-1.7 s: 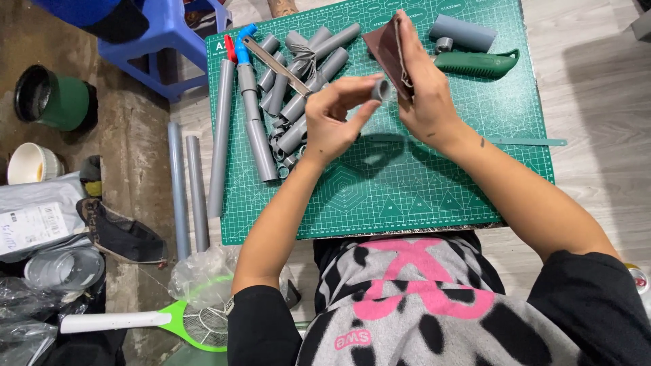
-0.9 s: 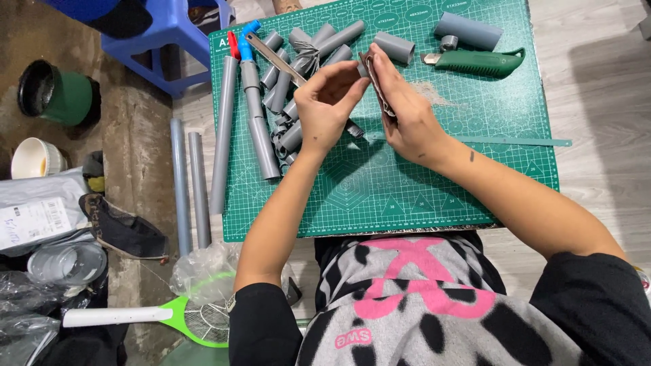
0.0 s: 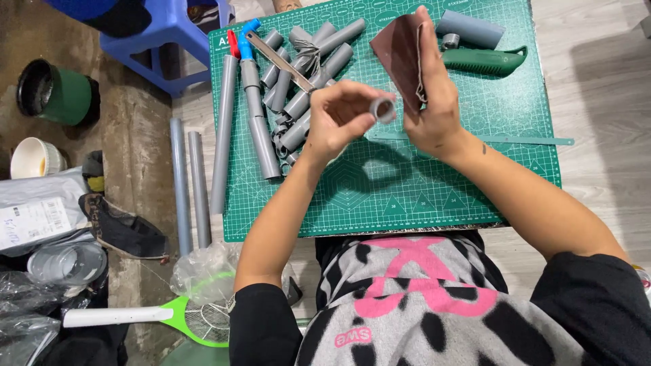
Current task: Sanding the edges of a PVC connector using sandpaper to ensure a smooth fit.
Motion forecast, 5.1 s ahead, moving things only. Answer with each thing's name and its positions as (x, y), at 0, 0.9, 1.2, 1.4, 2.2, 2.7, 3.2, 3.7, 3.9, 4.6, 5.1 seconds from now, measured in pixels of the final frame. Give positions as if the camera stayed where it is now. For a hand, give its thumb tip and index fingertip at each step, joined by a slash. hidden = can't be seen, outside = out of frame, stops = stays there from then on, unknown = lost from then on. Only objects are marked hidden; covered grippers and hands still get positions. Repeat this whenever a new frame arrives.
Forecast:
small gray PVC ring connector: (382, 109) (373, 97) (373, 85) (373, 83) (373, 79) (374, 81) (364, 73) (364, 73) (389, 98) (362, 69) (379, 89)
folded brown sandpaper: (402, 59) (400, 60) (386, 75) (384, 89) (384, 88) (383, 86) (380, 89) (377, 89) (381, 69) (375, 84) (404, 46)
left hand: (377, 117)/(381, 97) (375, 111)/(370, 89) (377, 97)/(368, 78) (377, 96)/(368, 78) (374, 90)/(367, 72) (376, 93)/(369, 74) (368, 83)/(359, 68) (367, 85)/(358, 69) (390, 109)/(384, 90) (363, 83)/(357, 67) (376, 96)/(378, 79)
right hand: (398, 83)/(427, 31) (396, 82)/(422, 29) (389, 92)/(403, 44) (382, 103)/(379, 63) (381, 103)/(379, 62) (382, 104)/(378, 62) (383, 108)/(374, 63) (387, 105)/(374, 65) (376, 94)/(387, 49) (385, 102)/(376, 62) (410, 69)/(424, 17)

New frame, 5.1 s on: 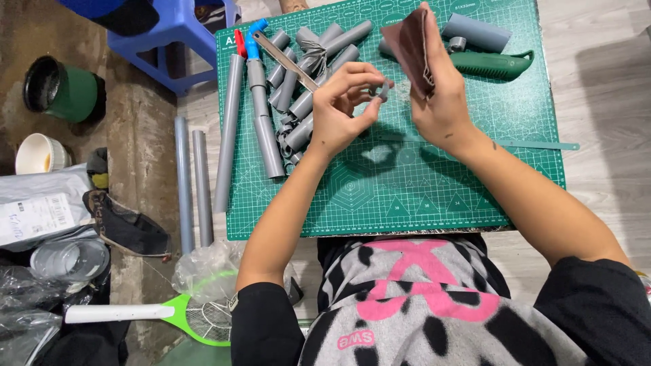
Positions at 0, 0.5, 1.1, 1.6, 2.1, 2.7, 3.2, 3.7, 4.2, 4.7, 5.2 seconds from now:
small gray PVC ring connector: (384, 90) (371, 73) (372, 76) (373, 74) (374, 76) (372, 75) (370, 73) (364, 72) (381, 86) (381, 90) (375, 81)
folded brown sandpaper: (410, 49) (399, 62) (393, 69) (387, 77) (385, 84) (383, 86) (382, 88) (379, 95) (383, 80) (383, 81) (383, 89)
left hand: (381, 98)/(383, 81) (370, 85)/(362, 66) (367, 77)/(369, 64) (379, 87)/(370, 69) (379, 89)/(370, 69) (375, 89)/(368, 70) (372, 87)/(367, 67) (367, 84)/(362, 65) (383, 98)/(379, 77) (385, 101)/(382, 81) (376, 94)/(372, 73)
right hand: (415, 71)/(430, 20) (405, 85)/(421, 35) (398, 87)/(400, 44) (395, 93)/(388, 51) (390, 102)/(382, 60) (393, 105)/(380, 62) (391, 110)/(377, 65) (388, 114)/(374, 69) (392, 106)/(382, 56) (392, 110)/(384, 60) (394, 111)/(384, 64)

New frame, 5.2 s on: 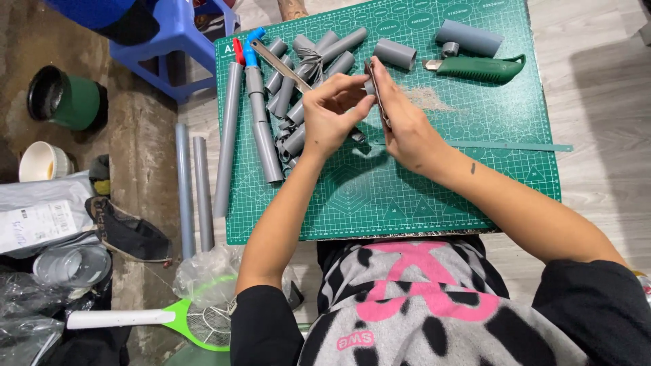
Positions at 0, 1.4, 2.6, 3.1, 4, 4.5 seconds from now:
small gray PVC ring connector: (370, 86) (374, 86) (366, 82) (376, 92) (378, 93) (387, 101)
left hand: (372, 99)/(368, 78) (377, 99)/(372, 80) (370, 93)/(364, 77) (378, 101)/(374, 85) (381, 103)/(375, 86) (387, 111)/(384, 92)
right hand: (391, 115)/(379, 70) (383, 106)/(380, 66) (390, 113)/(374, 68) (390, 109)/(379, 63) (390, 103)/(379, 61) (391, 102)/(384, 60)

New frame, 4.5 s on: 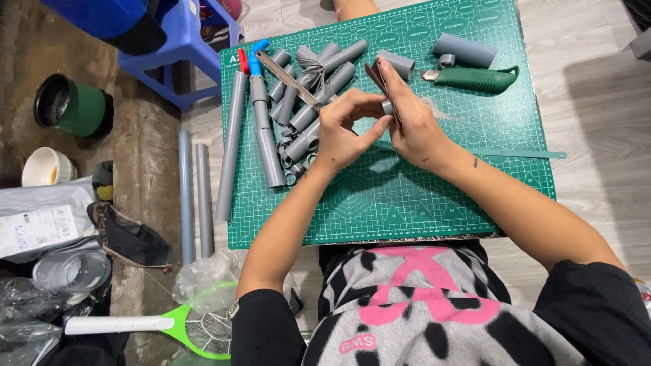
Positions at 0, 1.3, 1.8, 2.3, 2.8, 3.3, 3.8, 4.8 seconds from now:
small gray PVC ring connector: (388, 107) (377, 97) (382, 102) (383, 104) (381, 102) (359, 92) (361, 91) (366, 88)
left hand: (388, 117)/(384, 98) (380, 108)/(375, 91) (384, 112)/(381, 95) (384, 114)/(381, 96) (383, 113)/(378, 94) (368, 96)/(358, 78) (369, 96)/(362, 76) (372, 102)/(363, 81)

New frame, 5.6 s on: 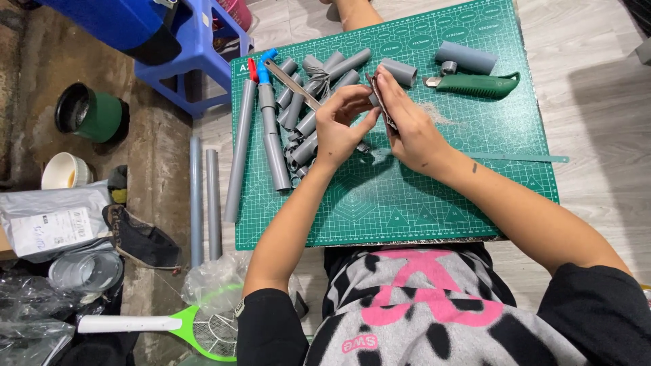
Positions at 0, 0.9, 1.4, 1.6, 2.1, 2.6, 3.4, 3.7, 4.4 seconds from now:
small gray PVC ring connector: (373, 100) (359, 88) (359, 95) (359, 95) (359, 95) hidden hidden hidden hidden
folded brown sandpaper: (382, 102) (376, 107) (375, 105) (376, 105) (376, 105) (385, 104) (402, 101) stops
left hand: (379, 111)/(371, 91) (361, 95)/(360, 83) (352, 94)/(362, 90) (351, 92)/(363, 90) (352, 94)/(362, 90) (357, 101)/(357, 91) (355, 105)/(357, 97) stops
right hand: (389, 115)/(379, 79) (389, 121)/(373, 84) (386, 119)/(376, 80) (388, 118)/(376, 80) (387, 117)/(376, 80) (379, 125)/(403, 54) outside/(509, 349) outside/(517, 348) (483, 264)/(496, 248)

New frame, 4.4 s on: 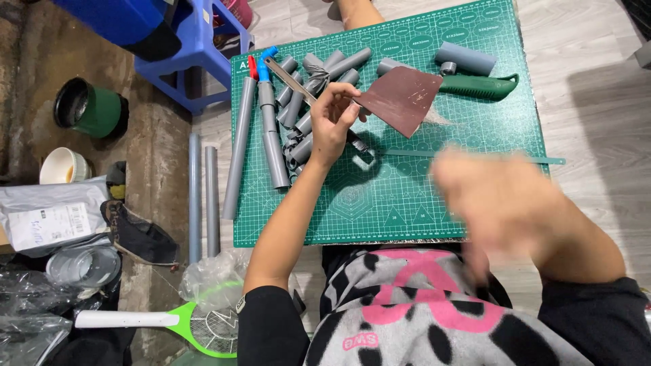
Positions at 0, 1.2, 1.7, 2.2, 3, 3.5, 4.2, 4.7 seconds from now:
small gray PVC ring connector: hidden (347, 89) (342, 89) (329, 87) (331, 95) (345, 81) (362, 90) (378, 98)
folded brown sandpaper: (401, 99) (372, 82) (396, 51) (378, 67) (377, 106) (399, 77) (385, 100) (388, 96)
left hand: (357, 103)/(358, 97) (339, 92)/(344, 85) (344, 92)/(349, 81) (351, 92)/(339, 78) (368, 99)/(340, 87) (344, 86)/(347, 63) (369, 99)/(360, 83) (382, 110)/(373, 93)
right hand: (478, 262)/(492, 246) (398, 89)/(395, 84) (429, 65)/(428, 64) (419, 71)/(418, 72) (391, 113)/(380, 87) (413, 84)/(405, 64) (389, 124)/(396, 104) (394, 111)/(388, 72)

